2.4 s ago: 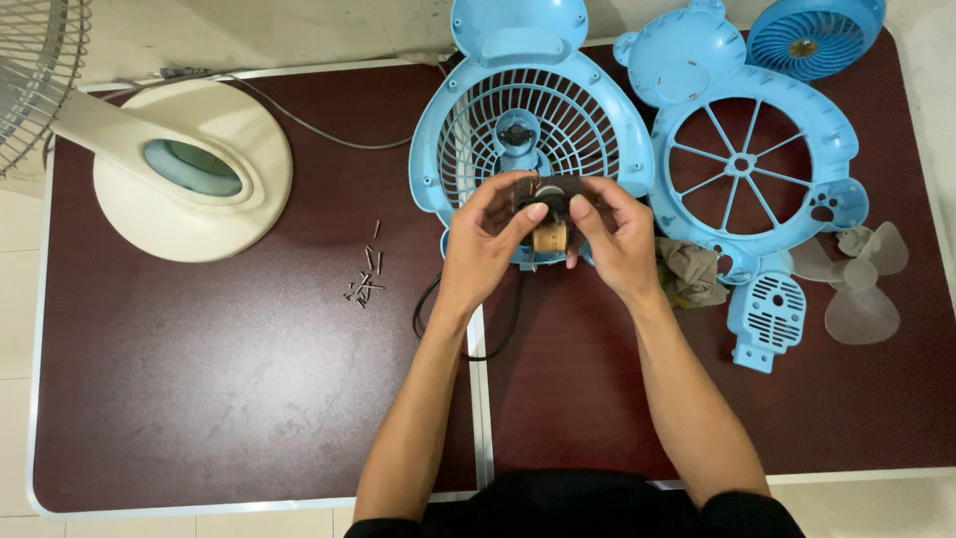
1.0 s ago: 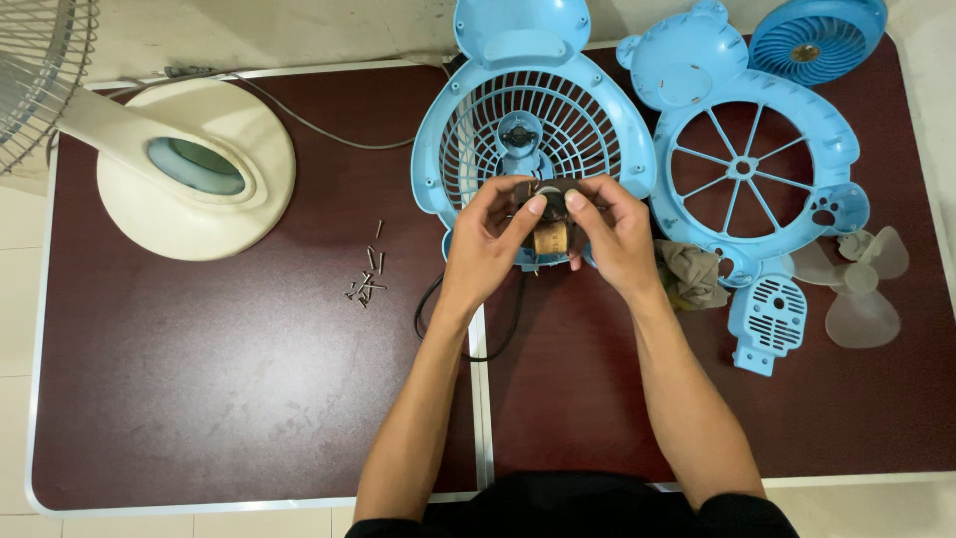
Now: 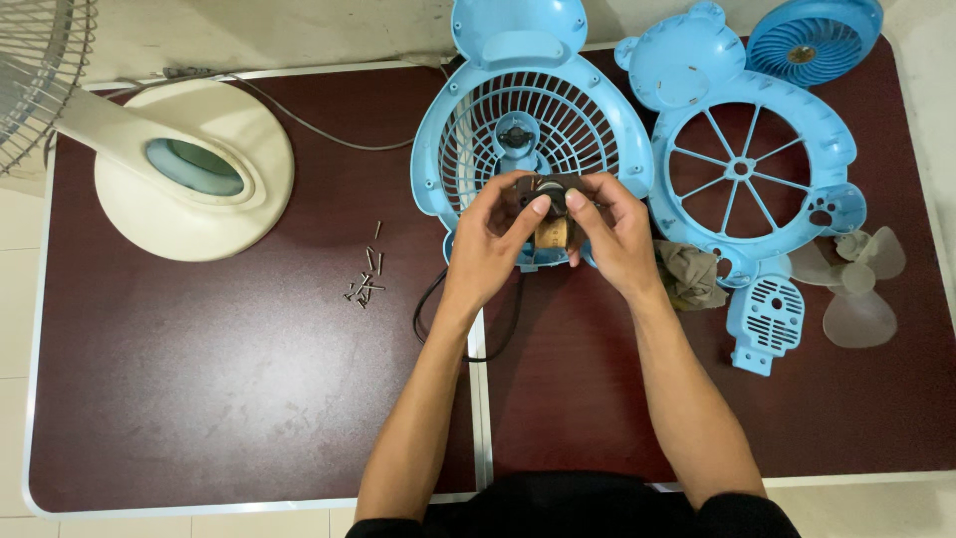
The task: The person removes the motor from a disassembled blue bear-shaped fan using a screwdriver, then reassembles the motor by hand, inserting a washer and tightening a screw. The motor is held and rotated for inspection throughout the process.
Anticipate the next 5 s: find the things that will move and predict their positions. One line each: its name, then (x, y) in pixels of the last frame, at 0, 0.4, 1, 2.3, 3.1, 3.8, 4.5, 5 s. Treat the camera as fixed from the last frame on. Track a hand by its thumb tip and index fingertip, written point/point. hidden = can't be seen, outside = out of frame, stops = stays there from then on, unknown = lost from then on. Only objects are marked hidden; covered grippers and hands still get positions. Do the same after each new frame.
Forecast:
left hand: (544, 203)/(536, 178) (546, 204)/(538, 182) (545, 212)/(532, 174) (537, 200)/(532, 184) (543, 201)/(537, 184) (330, 252)/(345, 248) (375, 271)/(366, 261) (366, 254)/(360, 254)
right hand: (573, 195)/(565, 195) (574, 196)/(564, 196) (568, 187)/(563, 204) (570, 185)/(552, 203) (576, 185)/(565, 203) (603, 177)/(580, 196) (591, 181)/(578, 201) (582, 183)/(575, 200)

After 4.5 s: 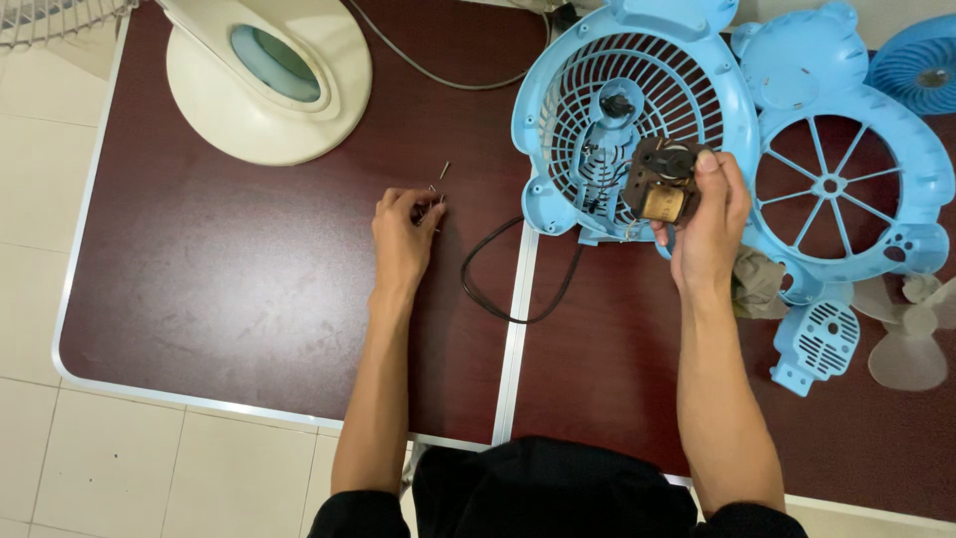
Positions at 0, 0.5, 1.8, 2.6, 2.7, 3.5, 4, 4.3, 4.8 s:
fan motor with copper coil: (663, 182) (653, 181) (646, 184) (648, 184) (650, 183) (642, 184) stops
long metal screw: hidden hidden hidden hidden hidden hidden hidden (465, 198) (625, 169)
left hand: (439, 209)/(431, 197) (435, 190)/(429, 188) (606, 187)/(606, 170) (496, 176)/(495, 163) (454, 187)/(450, 177) (424, 227)/(416, 215) (426, 232)/(420, 223) (458, 209)/(452, 200) (611, 179)/(613, 164)
right hand: (711, 156)/(687, 176) (697, 157)/(680, 174) (686, 162)/(666, 175) (691, 160)/(670, 173) (692, 160)/(670, 173) (684, 161)/(667, 181) stops

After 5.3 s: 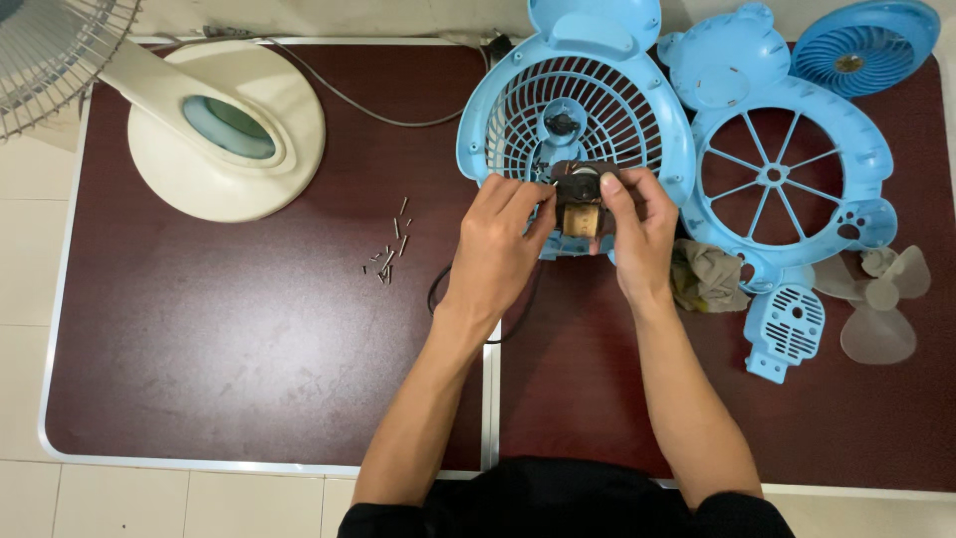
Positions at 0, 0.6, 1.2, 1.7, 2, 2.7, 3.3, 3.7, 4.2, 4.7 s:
fan motor with copper coil: (583, 200) (587, 199) (587, 200) (585, 198) (585, 205) (581, 211) (582, 226) stops
left hand: (551, 205)/(549, 192) (562, 213)/(560, 187) (560, 203)/(557, 192) (556, 196)/(549, 186) (561, 190)/(549, 175) (554, 187)/(564, 172) (549, 199)/(571, 186) (549, 202)/(554, 184) (545, 187)/(543, 180) (559, 199)/(549, 185)
right hand: (610, 180)/(601, 190) (617, 186)/(608, 186) (612, 191)/(610, 183) (608, 189)/(612, 186) (611, 181)/(607, 193) (607, 178)/(598, 194) (614, 197)/(602, 211) (612, 189)/(596, 203) stops

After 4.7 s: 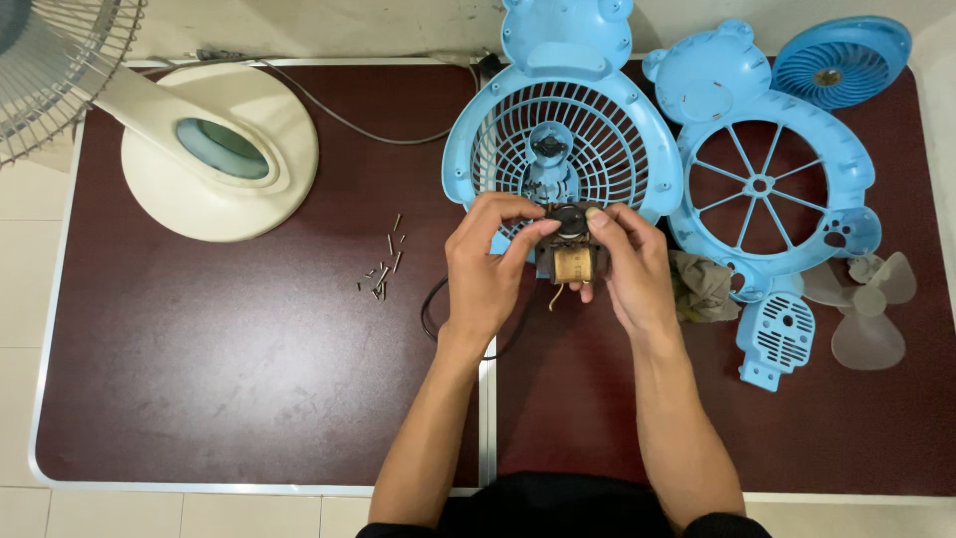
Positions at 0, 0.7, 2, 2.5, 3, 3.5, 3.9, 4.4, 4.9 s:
fan motor with copper coil: (572, 244) (571, 243) (582, 243) (580, 243) (584, 232) (577, 231) (585, 234) (604, 222) (607, 216)
left hand: (550, 225)/(540, 212) (564, 253)/(556, 190) (568, 272)/(557, 209) (557, 256)/(555, 207) (550, 220)/(546, 201) (542, 211)/(555, 199) (567, 208)/(552, 197) (556, 212)/(567, 179) (552, 212)/(567, 201)
right hand: (596, 215)/(585, 233) (602, 231)/(591, 224) (609, 255)/(610, 221) (604, 239)/(605, 219) (608, 198)/(596, 217) (601, 201)/(599, 226) (608, 195)/(596, 221) (638, 184)/(613, 195) (643, 184)/(611, 197)

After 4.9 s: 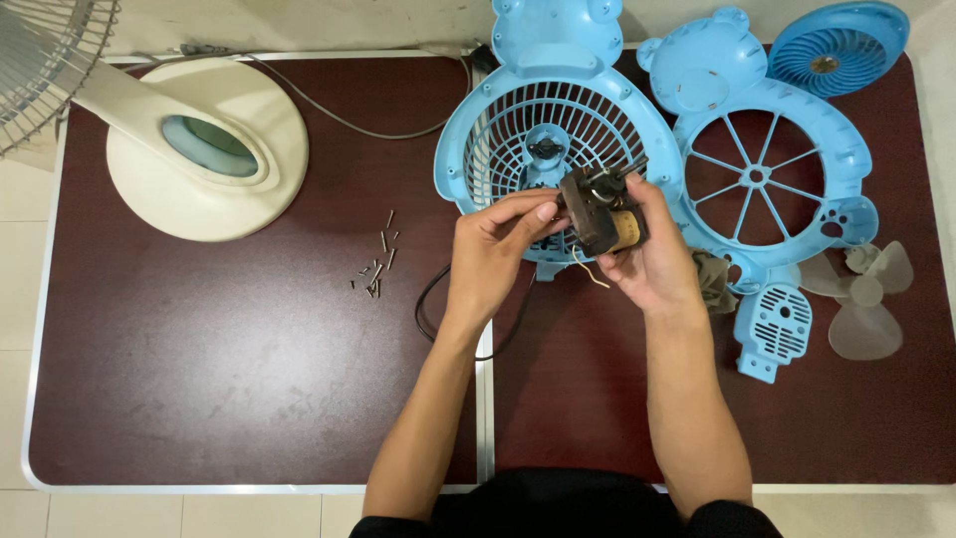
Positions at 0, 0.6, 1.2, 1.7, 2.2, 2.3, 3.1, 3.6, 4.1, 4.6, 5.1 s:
fan motor with copper coil: (602, 211) (576, 213) (573, 218) (580, 221) (577, 218) (577, 218) (576, 220) (574, 228) (579, 219) (574, 220) (568, 220)
left hand: (546, 208)/(561, 196) (558, 217)/(548, 172) (547, 220)/(540, 179) (557, 228)/(549, 186) (559, 232)/(546, 183) (552, 229)/(546, 181) (548, 228)/(546, 187) (545, 225)/(544, 188) (561, 237)/(547, 183) (546, 219)/(544, 186) (550, 220)/(543, 190)
right hand: (638, 177)/(605, 192) (611, 208)/(597, 188) (648, 206)/(592, 193) (625, 195)/(592, 195) (610, 207)/(586, 191) (610, 206)/(586, 190) (601, 215)/(594, 189) (599, 220)/(589, 191) (614, 217)/(593, 188) (604, 210)/(586, 189) (602, 203)/(583, 207)

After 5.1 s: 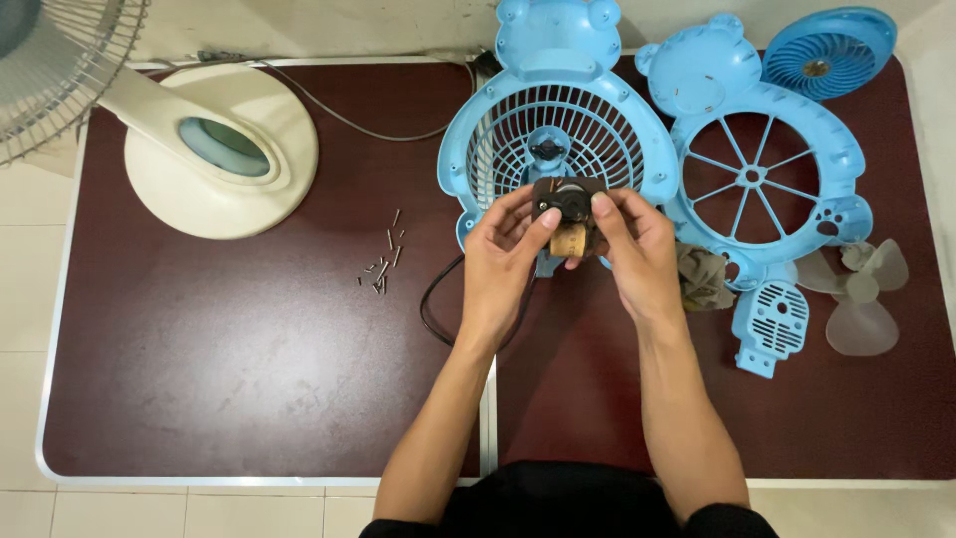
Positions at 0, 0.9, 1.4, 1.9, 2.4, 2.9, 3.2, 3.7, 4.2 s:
small metal washer: hidden hidden hidden hidden hidden hidden hidden (530, 213) (555, 185)
left hand: (552, 215)/(545, 186) (555, 214)/(542, 186) (512, 221)/(502, 192) (382, 268)/(373, 263) (385, 268)/(379, 261) (385, 268)/(383, 262) (381, 252)/(378, 246) (524, 219)/(525, 204) (552, 205)/(558, 179)

